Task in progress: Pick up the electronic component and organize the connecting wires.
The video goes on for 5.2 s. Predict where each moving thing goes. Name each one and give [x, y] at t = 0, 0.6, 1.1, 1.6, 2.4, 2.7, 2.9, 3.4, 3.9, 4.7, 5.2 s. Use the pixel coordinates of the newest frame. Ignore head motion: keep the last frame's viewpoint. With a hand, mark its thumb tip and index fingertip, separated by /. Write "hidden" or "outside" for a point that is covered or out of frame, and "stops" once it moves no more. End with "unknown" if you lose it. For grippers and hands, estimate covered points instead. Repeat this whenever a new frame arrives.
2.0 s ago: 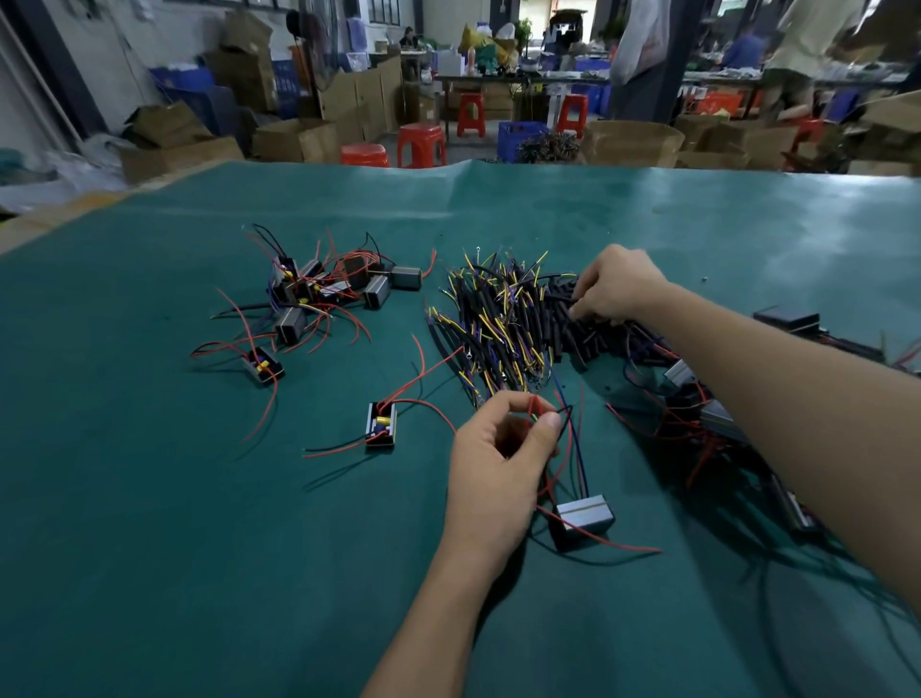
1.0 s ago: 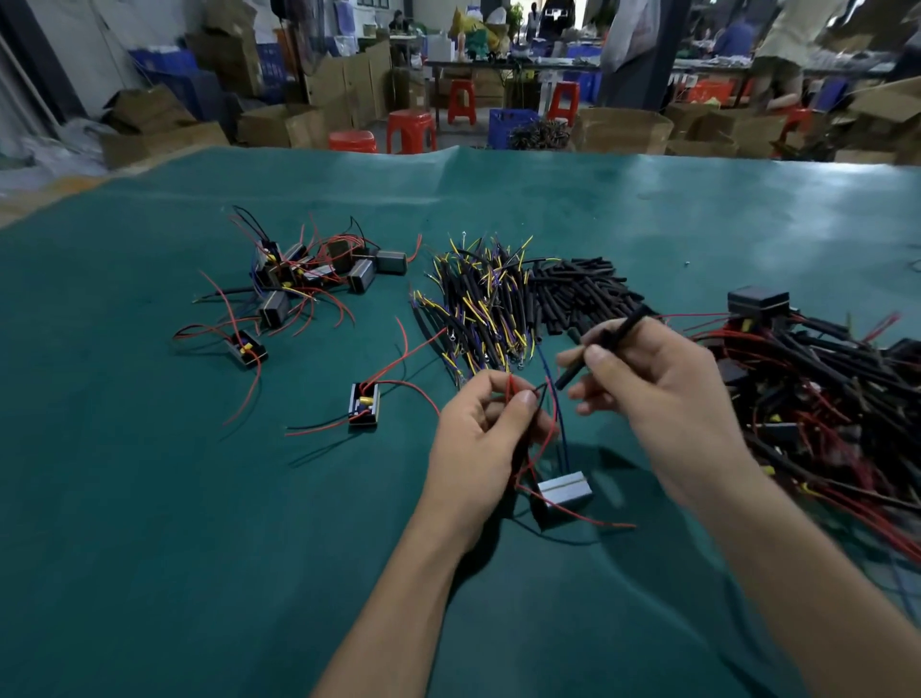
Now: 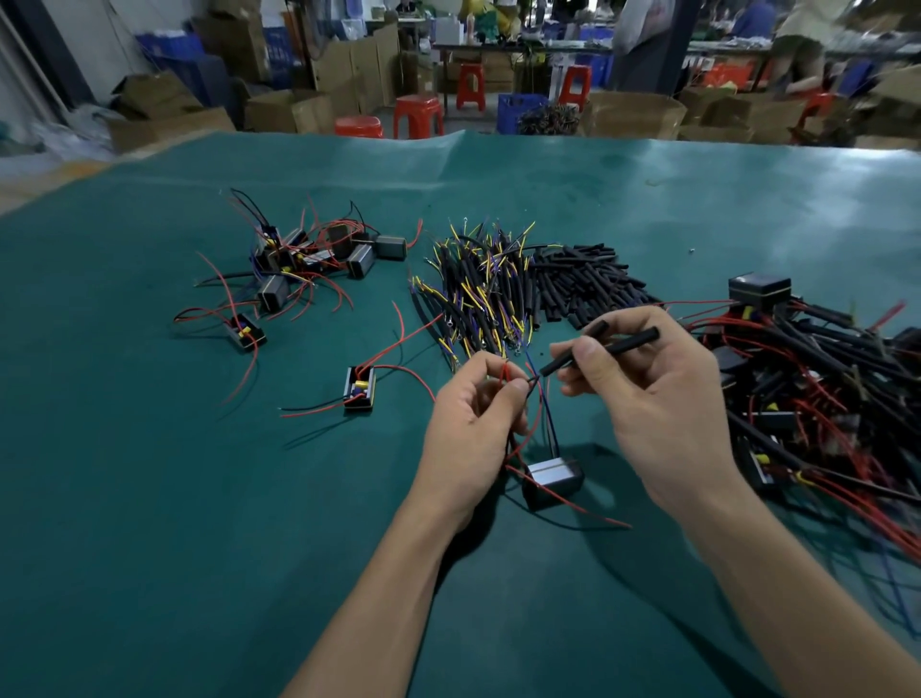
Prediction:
gray metal module with red, black and blue wires: [551, 481] [552, 482] [553, 484] [552, 480] [566, 503] [552, 504] [541, 502] [581, 445] [568, 424] [564, 424] [557, 424]
metal module with yellow part and red and black wires: hidden hidden hidden [494, 432] [549, 454] [546, 450] [540, 449] [520, 424] [520, 469] [523, 445] [524, 432]
black heat-shrink tube: [573, 350] [580, 350] [562, 365] [572, 359] [778, 313] [615, 436] [594, 453] [628, 404] [615, 403] stops
left hand: [520, 382]/[522, 388] [523, 380]/[529, 388] [524, 386]/[534, 385] [527, 421]/[492, 413] [551, 462]/[546, 452] [521, 443]/[521, 456] [512, 441]/[522, 446] [499, 433]/[513, 432] [546, 471]/[559, 451] [551, 415]/[517, 408] [526, 398]/[506, 398]
right hand: [578, 343]/[589, 341] [592, 339]/[601, 346] [564, 353]/[585, 355] [570, 350]/[594, 353] [728, 350]/[743, 332] [577, 462]/[605, 485] [530, 527]/[573, 498] [583, 457]/[605, 441] [557, 425]/[587, 437] [556, 408]/[584, 442] [552, 419]/[548, 406]

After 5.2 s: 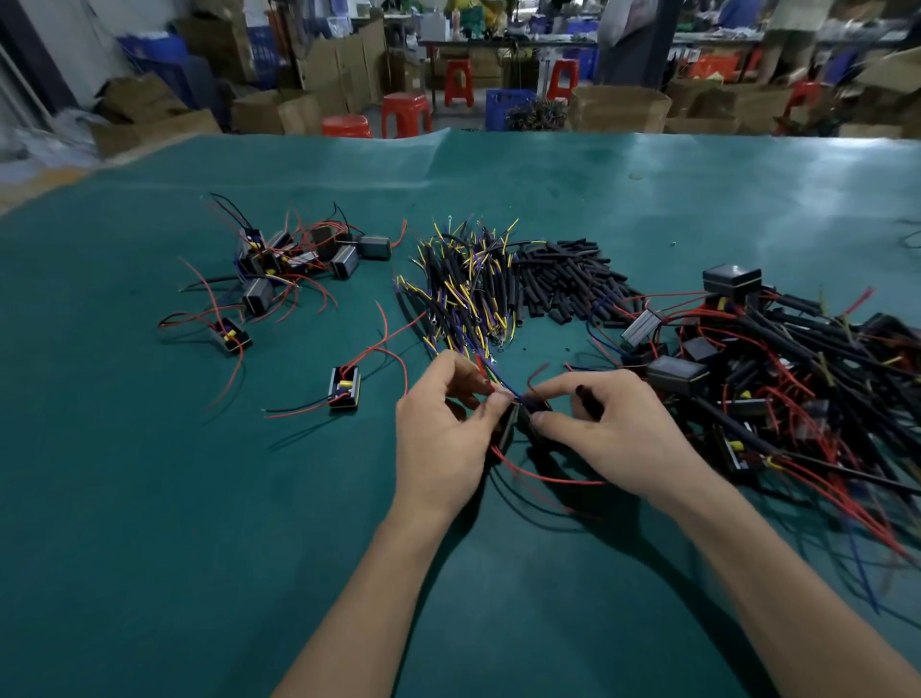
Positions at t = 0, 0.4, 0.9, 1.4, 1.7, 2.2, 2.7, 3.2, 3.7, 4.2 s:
gray metal module with red, black and blue wires: [535, 417] [527, 417] [518, 445] [537, 438] [535, 429] [548, 436] [560, 450] [572, 459] [593, 457] [597, 460]
metal module with yellow part and red and black wires: [504, 426] [489, 418] [501, 408] [505, 403] hidden hidden hidden hidden [541, 449] [542, 445]
black heat-shrink tube: [587, 399] [562, 413] [528, 432] [614, 369] [594, 374] [565, 295] [584, 330] [577, 342] [563, 361] [560, 374]
black heat-shrink tube: hidden hidden hidden hidden hidden [611, 321] [628, 355] hidden hidden hidden
left hand: [505, 393]/[485, 394] [489, 372]/[457, 385] [496, 359]/[485, 368] [499, 362]/[492, 358] [502, 352]/[485, 364] [521, 351]/[513, 351] [549, 365]/[541, 361] [544, 372]/[543, 369] [526, 402]/[536, 390] [526, 409]/[537, 392]
right hand: [530, 413]/[526, 401] [538, 411]/[544, 414] [526, 448]/[517, 471] [587, 350]/[558, 386] [574, 337]/[546, 376] [534, 307]/[533, 310] [568, 329]/[558, 337] [548, 353]/[547, 363] [534, 380]/[553, 396] [533, 403]/[556, 419]

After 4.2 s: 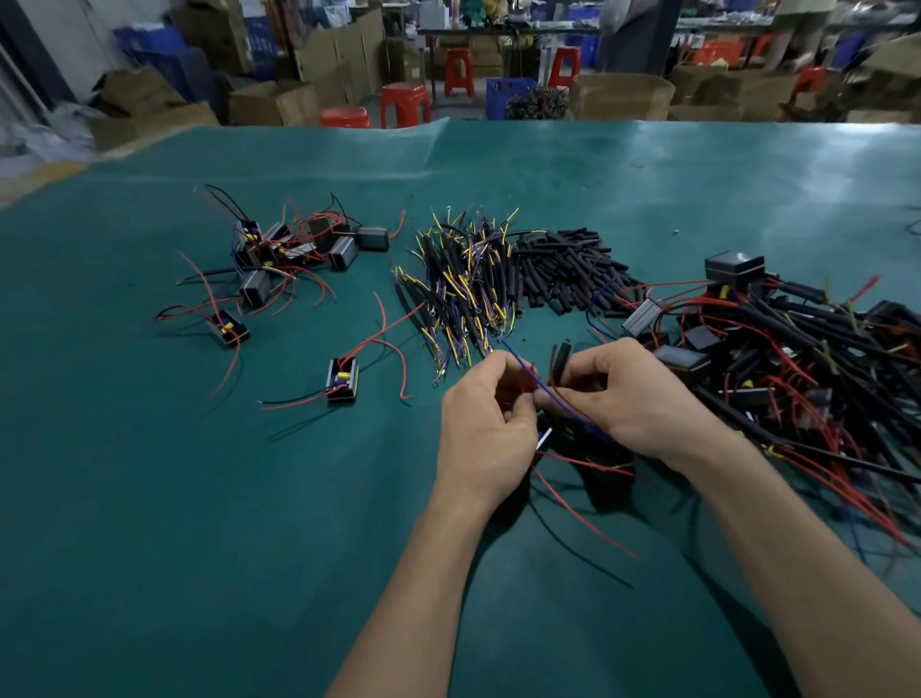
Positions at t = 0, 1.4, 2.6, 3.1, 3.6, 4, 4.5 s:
gray metal module with red, black and blue wires: [597, 450] [574, 437] [595, 434] [587, 430] [579, 440] stops
metal module with yellow part and red and black wires: [541, 436] hidden hidden [536, 417] [537, 416] [534, 414] [530, 410]
left hand: [525, 400]/[536, 382] [522, 380]/[532, 374] [553, 374]/[557, 384] [535, 381]/[540, 375] [536, 369]/[529, 385] [536, 373]/[537, 381] [526, 369]/[547, 355]
right hand: [532, 394]/[556, 410] [531, 382]/[541, 389] [545, 362]/[550, 359] [599, 354]/[590, 364] [560, 428]/[592, 413] [542, 401]/[566, 394] [550, 389]/[560, 385]

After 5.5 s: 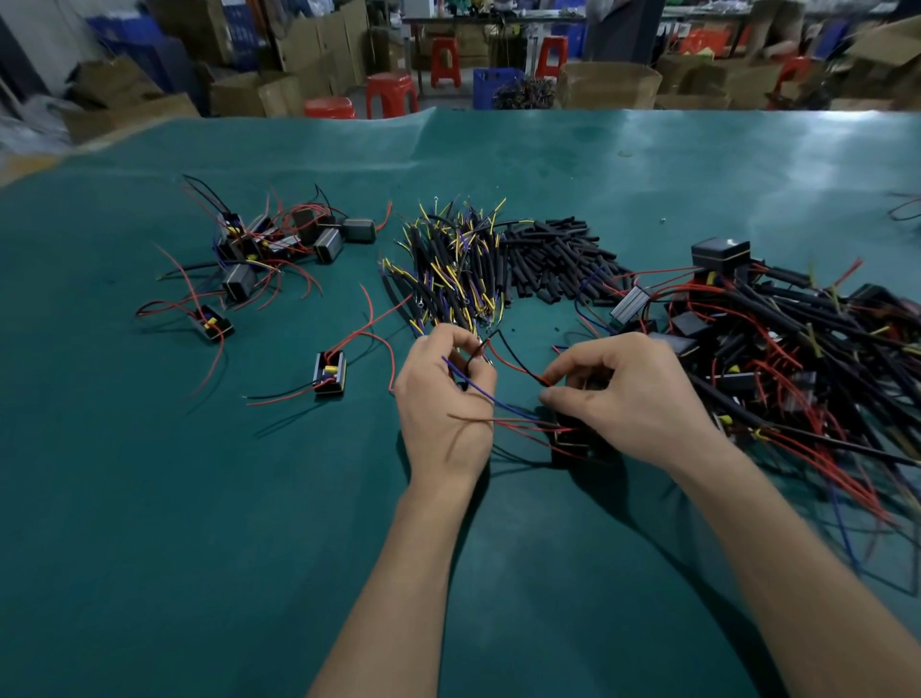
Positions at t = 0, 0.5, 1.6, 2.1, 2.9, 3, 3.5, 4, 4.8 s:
gray metal module with red, black and blue wires: [570, 439] [577, 438] [568, 449] [567, 447] [569, 434] [573, 438] [581, 447] stops
left hand: [475, 363]/[481, 355] [504, 344]/[496, 358] [505, 351]/[501, 357] [506, 358]/[504, 360] [514, 349]/[527, 359] [520, 349]/[532, 362] [545, 355]/[546, 356] stops
right hand: [538, 392]/[549, 386] [550, 398]/[547, 395] [521, 367]/[530, 376] [525, 368]/[537, 374] [546, 370]/[535, 352] [567, 334]/[559, 321] [568, 321]/[574, 312] stops

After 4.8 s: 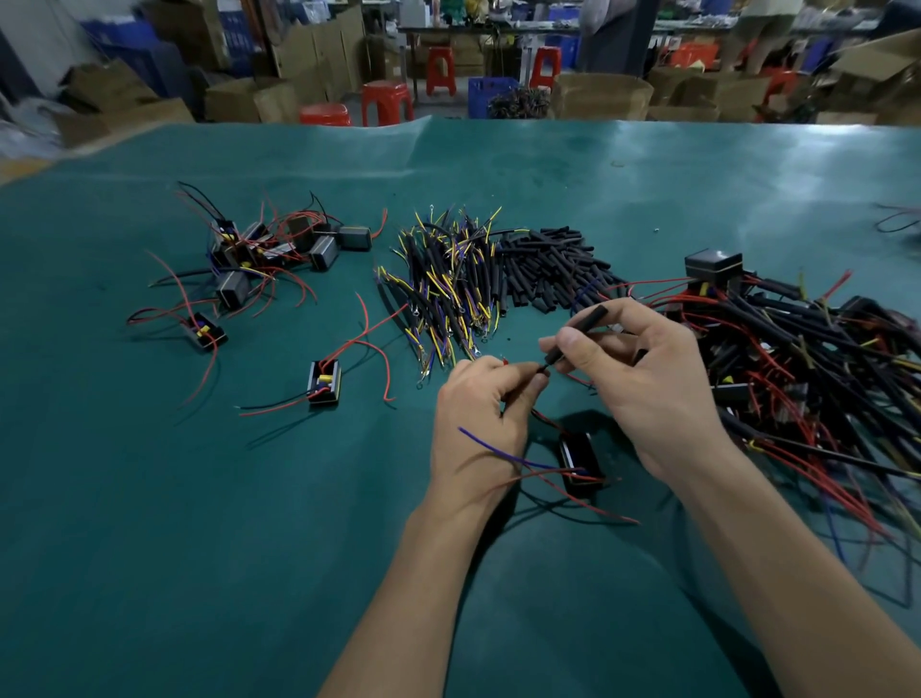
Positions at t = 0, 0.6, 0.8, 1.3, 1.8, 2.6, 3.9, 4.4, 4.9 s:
gray metal module with red, black and blue wires: [580, 463] [580, 463] [581, 468] [581, 457] [586, 477] [585, 487] [573, 465] [574, 479] [576, 476]
metal module with yellow part and red and black wires: hidden hidden hidden [508, 422] [536, 439] hidden hidden hidden [527, 424]
black heat-shrink tube: [576, 334] [562, 345] [562, 348] [545, 359] [559, 355] [555, 371] [553, 381] [559, 379] [570, 376]
left hand: [541, 369]/[542, 369] [537, 378]/[542, 364] [526, 402]/[532, 366] [537, 409]/[528, 379] [525, 415]/[535, 406] [545, 412]/[540, 402] unknown
right hand: [560, 333]/[571, 330] [541, 347]/[559, 348] [536, 351]/[555, 352] [520, 367]/[541, 379] [534, 361]/[553, 369] [526, 395]/[554, 381] [540, 375]/[542, 382] [544, 370]/[553, 380] [559, 365]/[561, 373]

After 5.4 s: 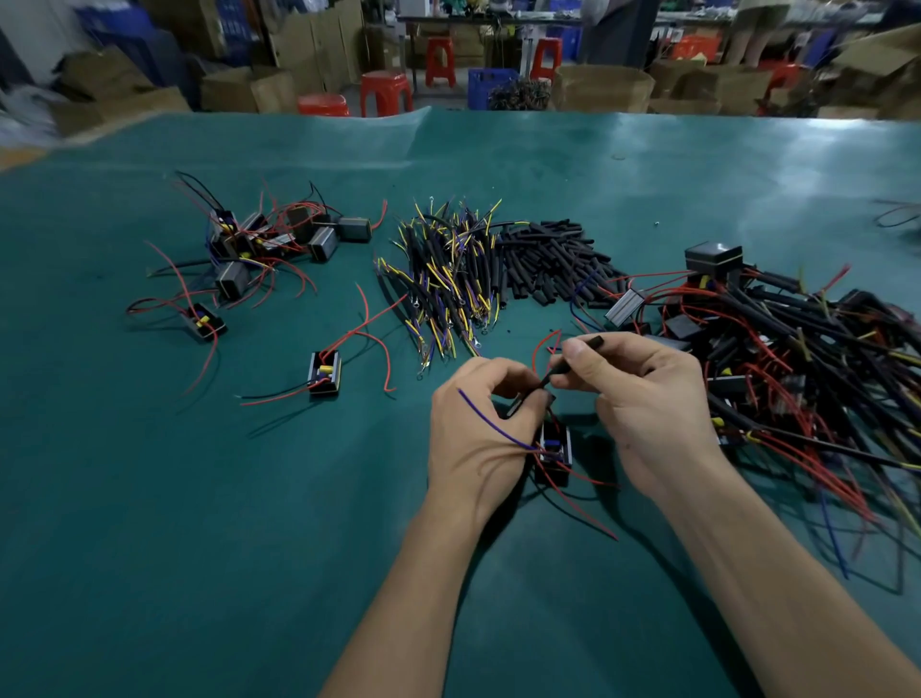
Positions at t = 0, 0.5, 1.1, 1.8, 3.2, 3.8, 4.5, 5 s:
gray metal module with red, black and blue wires: [554, 452] [559, 451] [562, 459] [561, 462] [566, 471] [544, 451] stops
black heat-shrink tube: [574, 358] [560, 361] [553, 368] [553, 369] [548, 365] [518, 356] stops
black heat-shrink tube: hidden hidden hidden hidden [659, 362] [651, 381] [619, 346] [619, 347]
left hand: [542, 394]/[542, 385] [540, 393]/[536, 395] [550, 405]/[539, 403] [553, 389]/[551, 381] [564, 390]/[567, 385] [527, 377]/[540, 370] stops
right hand: [568, 347]/[568, 352] [548, 354]/[550, 353] [540, 380]/[543, 377] [558, 349]/[558, 349] [580, 345]/[584, 349] [640, 313]/[597, 330] [596, 346]/[601, 335] [596, 344]/[604, 342]

